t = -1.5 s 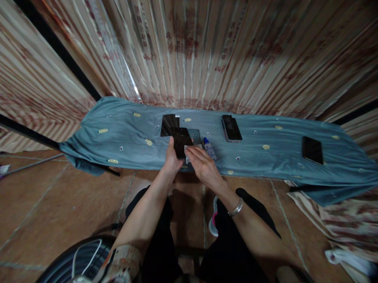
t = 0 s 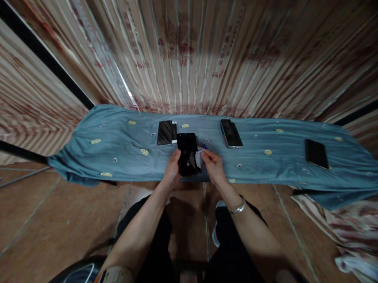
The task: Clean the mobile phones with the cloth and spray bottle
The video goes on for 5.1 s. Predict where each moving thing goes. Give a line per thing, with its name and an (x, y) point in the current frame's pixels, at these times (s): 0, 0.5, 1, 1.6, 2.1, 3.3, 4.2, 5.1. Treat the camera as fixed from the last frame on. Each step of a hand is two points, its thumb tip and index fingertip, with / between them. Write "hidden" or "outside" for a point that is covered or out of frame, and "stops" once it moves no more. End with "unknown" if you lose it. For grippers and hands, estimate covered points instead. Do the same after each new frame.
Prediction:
black smartphone with dark blue back: (188, 154) (197, 162) (197, 159) (202, 160) (208, 167) (199, 173) (201, 164) (202, 164)
small pale gray cleaning cloth: (199, 158) (210, 153) (207, 154) (213, 159) (207, 148) (200, 155) (199, 153) (202, 154)
left hand: (182, 149)/(186, 149) (192, 155)/(194, 159) (205, 168)/(195, 150) (203, 176)/(194, 147) (211, 186)/(205, 154) (199, 159)/(205, 163) (203, 161)/(205, 155) (203, 160)/(205, 155)
right hand: (200, 151)/(197, 149) (209, 146)/(209, 146) (206, 148)/(205, 148) (210, 147)/(206, 145) (210, 148)/(206, 147) (201, 156)/(196, 143) (200, 155)/(194, 143) (203, 156)/(197, 147)

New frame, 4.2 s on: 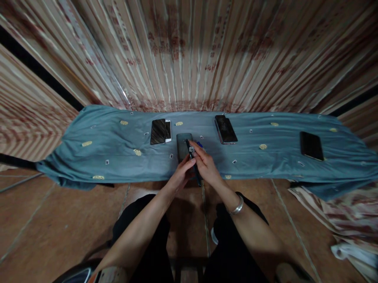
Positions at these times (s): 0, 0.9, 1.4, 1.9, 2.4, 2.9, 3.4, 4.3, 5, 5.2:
black smartphone with dark blue back: (194, 162) (195, 162) (195, 162) (192, 160) (188, 157) (184, 154) (180, 152) (173, 149) (179, 150) (183, 151)
small pale gray cleaning cloth: (192, 151) (195, 152) (199, 153) (193, 153) (191, 157) (189, 161) (188, 164) (190, 167) (190, 167) (192, 165)
left hand: (196, 159)/(198, 153) (195, 159)/(199, 153) (194, 157)/(199, 160) (194, 156)/(198, 157) (187, 150)/(193, 154) (183, 148)/(187, 154) (179, 145)/(183, 154) (167, 141)/(177, 147) (176, 145)/(183, 148) (180, 147)/(186, 151)
right hand: (193, 153)/(186, 141) (196, 154)/(190, 146) (199, 150)/(194, 144) (194, 154)/(189, 148) (191, 157)/(186, 153) (191, 159)/(185, 157) (190, 165)/(185, 162) (187, 166)/(186, 162) (187, 162)/(186, 160) (190, 158)/(189, 157)

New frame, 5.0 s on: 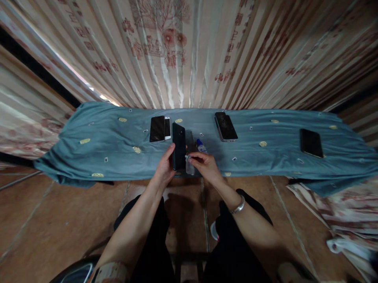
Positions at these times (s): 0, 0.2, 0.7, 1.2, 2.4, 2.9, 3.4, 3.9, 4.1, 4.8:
black smartphone with dark blue back: (179, 147) (183, 148) (188, 150) (192, 154) (196, 159) (195, 161) (193, 159) (189, 158) (191, 158) (192, 156)
small pale gray cleaning cloth: (190, 164) (192, 163) (197, 159) (200, 155) (205, 151) (201, 148) (195, 148) (191, 150) (193, 147) (198, 148)
left hand: (176, 142)/(183, 145) (180, 144)/(186, 148) (188, 149)/(191, 149) (192, 154)/(192, 149) (198, 157)/(199, 155) (196, 156)/(198, 153) (193, 154)/(193, 151) (190, 151)/(192, 150) (193, 153)/(193, 150) (193, 154)/(192, 149)
right hand: (187, 159)/(186, 157) (190, 155)/(189, 154) (196, 150)/(196, 150) (201, 146)/(200, 146) (204, 141)/(200, 136) (204, 145)/(196, 136) (199, 150)/(190, 143) (196, 154)/(184, 147) (197, 151)/(188, 143) (199, 148)/(195, 134)

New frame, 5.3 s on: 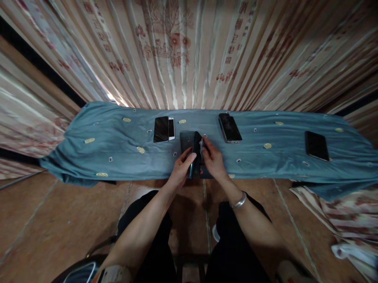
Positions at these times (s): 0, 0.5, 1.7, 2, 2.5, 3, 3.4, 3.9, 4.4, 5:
black smartphone with dark blue back: (196, 154) (194, 153) (192, 160) (191, 161) (186, 161) (176, 156) (175, 154) (175, 152) (184, 156) (197, 167)
small pale gray cleaning cloth: (201, 146) (198, 148) (194, 155) (192, 159) (188, 167) (185, 175) (189, 179) (193, 174) (195, 169) (196, 156)
left hand: (197, 153)/(194, 147) (194, 151)/(191, 147) (194, 157)/(194, 150) (196, 159)/(192, 151) (190, 159)/(186, 151) (178, 152)/(175, 147) (180, 152)/(172, 146) (183, 150)/(170, 143) (190, 153)/(185, 149) (202, 163)/(199, 153)
right hand: (203, 148)/(201, 136) (197, 148)/(196, 140) (193, 157)/(187, 151) (192, 158)/(186, 151) (188, 161)/(182, 155) (187, 169)/(180, 165) (191, 172)/(184, 172) (195, 169)/(187, 168) (196, 168)/(186, 159) (198, 163)/(190, 147)

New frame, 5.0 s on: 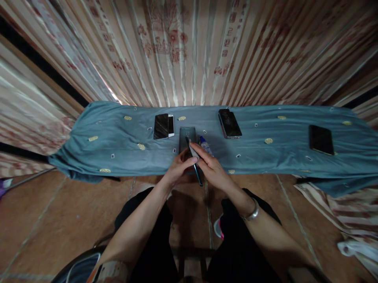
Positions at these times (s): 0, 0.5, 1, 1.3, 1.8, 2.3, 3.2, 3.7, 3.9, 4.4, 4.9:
black smartphone with dark blue back: (195, 162) (198, 167) (185, 154) (181, 150) (178, 148) (191, 159) (196, 163) (198, 160) (200, 164) (199, 166) (197, 170)
small pale gray cleaning cloth: (194, 152) (194, 150) (189, 156) (189, 160) (193, 166) (195, 159) (210, 159) (211, 156) (214, 153) (204, 149) (192, 144)
left hand: (198, 158)/(197, 149) (202, 162)/(201, 152) (187, 149)/(189, 147) (183, 145)/(184, 145) (180, 144)/(184, 143) (194, 156)/(193, 147) (194, 150)/(193, 146) (187, 149)/(203, 153) (190, 151)/(209, 158) (192, 152)/(204, 152) (190, 150)/(199, 147)
right hand: (195, 159)/(188, 143) (196, 156)/(189, 139) (190, 162)/(182, 150) (190, 166)/(182, 154) (192, 166)/(184, 158) (194, 159)/(187, 148) (203, 151)/(203, 151) (206, 144)/(205, 148) (211, 140)/(208, 145) (203, 148)/(195, 141) (196, 155)/(187, 146)

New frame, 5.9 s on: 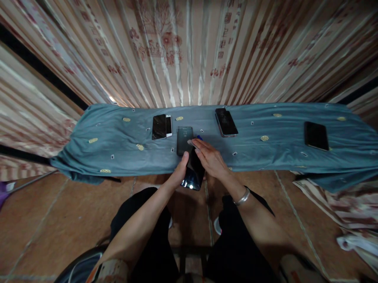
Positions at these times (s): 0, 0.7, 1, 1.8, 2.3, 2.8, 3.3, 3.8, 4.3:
black smartphone with dark blue back: (194, 167) (189, 156) (187, 153) (183, 148) (178, 145) (179, 145) (176, 144) (176, 143) (180, 143)
small pale gray cleaning cloth: (191, 142) (194, 134) (194, 137) (189, 143) (192, 165) (192, 165) (187, 166) (185, 161) (187, 156)
left hand: (188, 152)/(200, 152) (178, 145)/(192, 144) (174, 142)/(190, 141) (170, 137)/(184, 135) (165, 134)/(182, 132) (163, 134)/(182, 134) (165, 134)/(181, 132) (169, 136)/(180, 130) (176, 141)/(184, 135)
right hand: (197, 150)/(189, 141) (198, 143)/(193, 135) (196, 146)/(190, 138) (192, 153)/(186, 147) (194, 156)/(187, 156) (194, 155)/(189, 155) (188, 156)/(183, 158) (186, 154)/(181, 156) (188, 150)/(183, 151)

